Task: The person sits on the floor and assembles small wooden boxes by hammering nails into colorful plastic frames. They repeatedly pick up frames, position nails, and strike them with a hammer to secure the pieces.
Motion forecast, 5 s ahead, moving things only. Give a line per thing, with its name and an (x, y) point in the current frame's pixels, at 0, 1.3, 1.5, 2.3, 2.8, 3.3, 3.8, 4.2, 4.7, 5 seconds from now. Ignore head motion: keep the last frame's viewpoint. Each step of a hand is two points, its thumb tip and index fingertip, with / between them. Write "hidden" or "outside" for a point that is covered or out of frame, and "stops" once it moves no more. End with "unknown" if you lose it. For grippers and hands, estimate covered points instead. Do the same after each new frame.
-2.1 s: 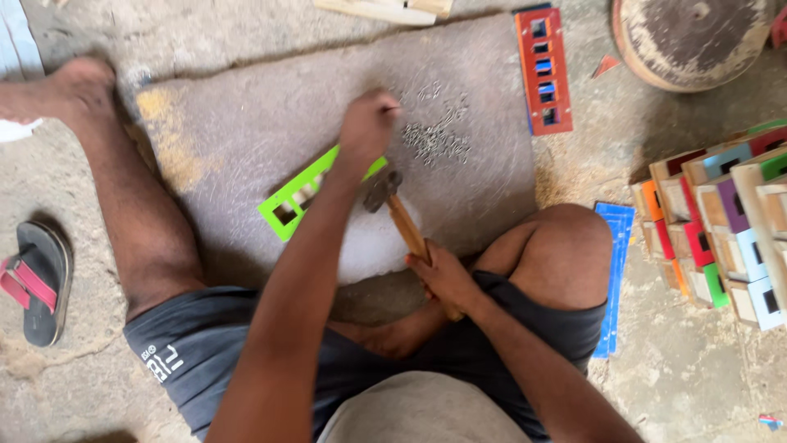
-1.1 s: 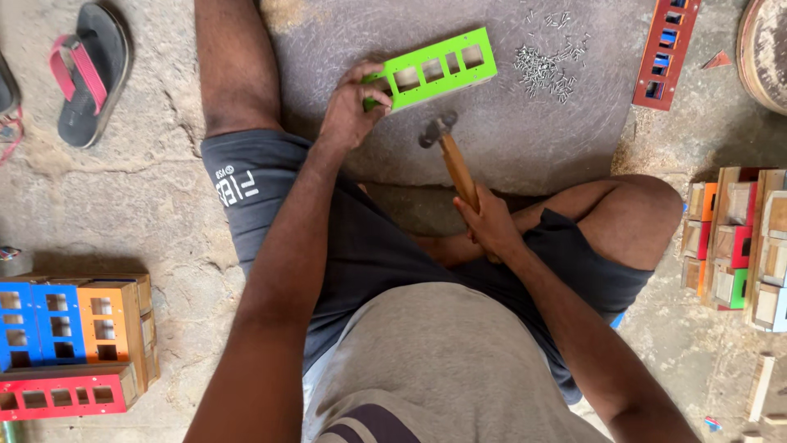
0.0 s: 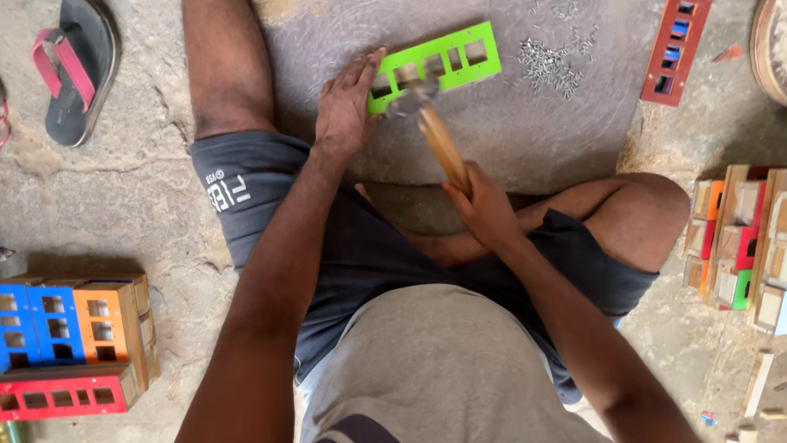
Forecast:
wooden box with green frame: (433, 68) (14, 360) (54, 362) stops
hammer with wooden handle: (441, 145) (463, 173) (462, 172) (462, 198) (462, 198) (462, 198) (462, 198) (462, 198) (556, 133) (510, 102)
plain wooden box: hidden hidden hidden hidden outside (393, 91) (387, 102) (380, 60) (388, 69) (392, 78)
left hand: (378, 111)/(380, 42) (51, 311)/outside (37, 295)/outside (345, 134)/(328, 137) (362, 108)/(356, 94) (267, 55)/(271, 52) (302, 77)/(295, 62) (357, 57)/outside (378, 55)/outside (393, 83)/(365, 23)
right hand: (449, 187)/(460, 178) (470, 185)/(487, 181) (468, 182)/(488, 183) (502, 167)/(512, 146) outside (422, 110)/(410, 91) (653, 92)/(642, 115) (499, 168)/(504, 143) (511, 186)/(562, 135) (504, 167)/(531, 113)

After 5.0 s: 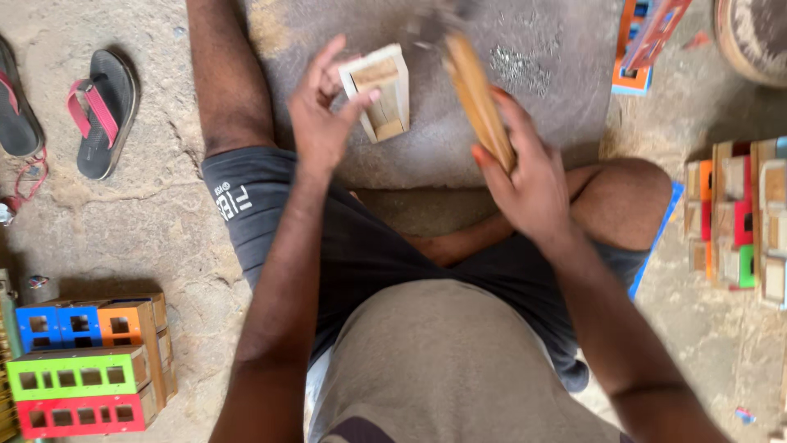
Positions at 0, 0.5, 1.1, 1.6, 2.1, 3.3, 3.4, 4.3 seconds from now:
hammer with wooden handle: (477, 98) (567, 150) (514, 148) (498, 134) (494, 134) (478, 127) (471, 155) (466, 207)
plain wooden box: (378, 94) (371, 102) (378, 92) (376, 109) (377, 113) (371, 110) (369, 109) (389, 111)
left hand: (378, 97)/(348, 48) (388, 107)/(383, 75) (404, 92)/(394, 60) (415, 106)/(392, 69) (431, 129)/(389, 78) (426, 126)/(384, 76) (424, 126)/(383, 75) (370, 80)/(408, 86)
right hand: (481, 158)/(498, 107) (526, 190)/(533, 167) (498, 187)/(508, 180) (489, 173)/(492, 166) (484, 158)/(486, 170) (479, 149)/(481, 163) (477, 175)/(477, 188) (447, 208)/(463, 214)

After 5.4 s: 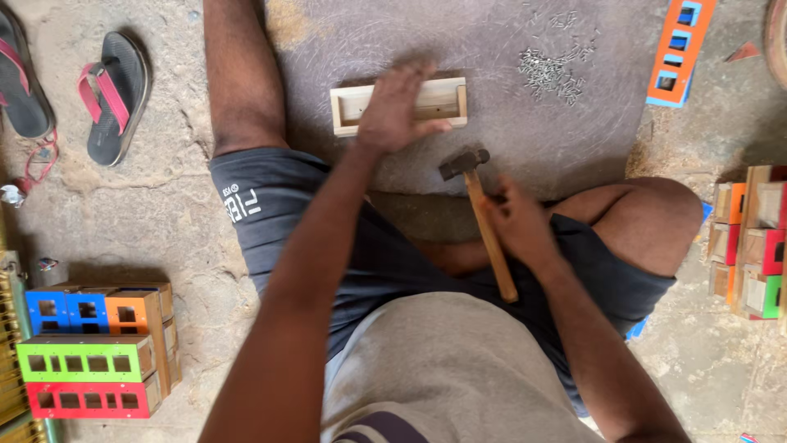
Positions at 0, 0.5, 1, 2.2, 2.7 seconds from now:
orange plastic frame: (681, 44) (681, 44) (679, 44) (687, 26) outside
left hand: (446, 122)/(422, 59) (246, 151)/(228, 139) (236, 135)/(221, 131) (243, 126)/(223, 118) (264, 111)/(233, 100)
right hand: (488, 197)/(501, 180) (673, 66)/(698, 49) (651, 78)/(673, 71) (643, 71)/(674, 77) (642, 77)/(677, 50)

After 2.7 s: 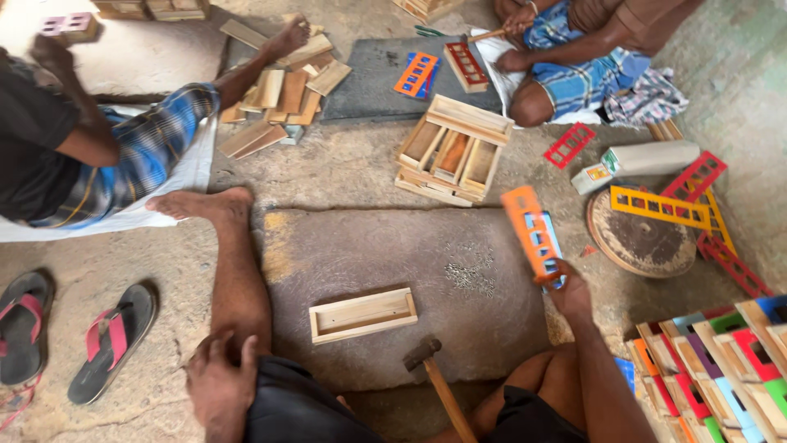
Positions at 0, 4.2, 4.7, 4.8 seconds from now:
orange plastic frame: (532, 235) hidden (416, 247) (384, 294)
left hand: (253, 339)/(226, 332) (278, 306)/(245, 276) (302, 302)/(286, 284) (333, 327)/(312, 287)

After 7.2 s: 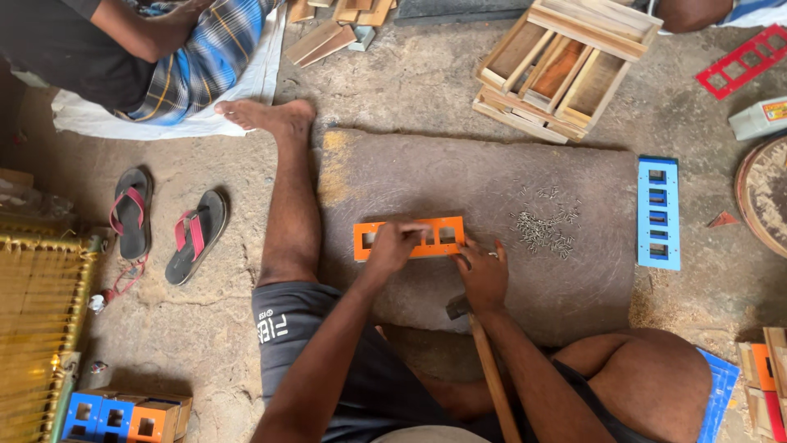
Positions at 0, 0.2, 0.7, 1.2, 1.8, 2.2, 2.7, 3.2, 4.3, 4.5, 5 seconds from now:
hammer with wooden handle: (487, 363) (487, 363) (487, 363) (487, 363) (487, 363) (488, 319) (525, 302) (503, 308) (504, 331) stops
plain wooden box: (408, 241) (412, 241) (416, 242) (413, 243) (409, 248) (409, 247) (410, 248) (408, 249) (434, 240) (427, 241) (427, 241)
orange plastic frame: (408, 237) (411, 237) (416, 238) (414, 239) (409, 244) (409, 243) (410, 245) (408, 245) (432, 236) stops
left hand: (424, 234)/(428, 227) (423, 241)/(425, 232) (435, 239)/(440, 232) (434, 239)/(438, 233) (444, 261)/(445, 256) (446, 260)/(446, 255) (442, 266)/(446, 233) (443, 264)/(442, 221) (403, 266)/(406, 219) (481, 231)/(487, 219) (471, 228)/(474, 220)
right hand: (453, 257)/(459, 248) (456, 256)/(464, 246) (467, 255)/(462, 217) (460, 231)/(457, 221) (464, 295)/(479, 262) (484, 343)/(494, 328) (510, 330)/(523, 306) (490, 323)/(498, 302) (489, 349)/(505, 355) (482, 345)/(500, 348) (481, 343)/(496, 338)

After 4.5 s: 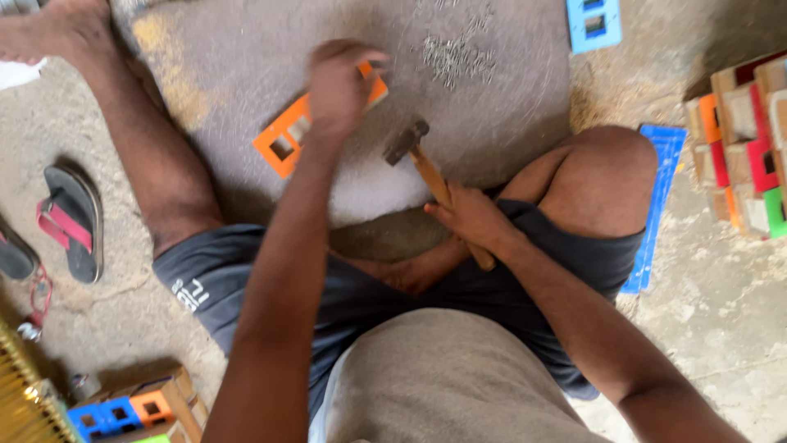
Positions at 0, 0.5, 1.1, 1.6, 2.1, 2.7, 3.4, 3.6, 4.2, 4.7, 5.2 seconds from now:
hammer with wooden handle: (434, 185) (438, 188) (433, 182) (368, 174) (362, 159) (415, 158) (428, 193) (428, 193) (435, 213) (436, 218) (426, 196)
plain wooden box: (320, 123) (320, 123) (320, 123) (322, 111) (326, 110) (335, 102) (301, 128) (303, 127) (294, 135) stops
orange plastic frame: (320, 118) (320, 118) (320, 118) (322, 104) (326, 103) (335, 96) (300, 121) (303, 122) (292, 128) stops
left hand: (381, 77)/(380, 59) (362, 79)/(364, 67) (269, 148)/(271, 142) (306, 149)/(307, 143) (308, 159)/(286, 124) (317, 161)/(282, 104) (253, 144)/(249, 154) (253, 144)/(229, 139) (431, 40)/(412, 14) (433, 43)/(435, 37) (370, 83)/(374, 69)
right hand: (426, 206)/(446, 199) (426, 204)/(440, 191) (433, 202)/(446, 206) (386, 208)/(391, 190) (384, 198)/(386, 171) (425, 199)/(436, 183) (343, 105)/(350, 87) (385, 108)/(396, 72) (406, 192)/(397, 158) (403, 199)/(394, 160) (414, 201)/(397, 153)

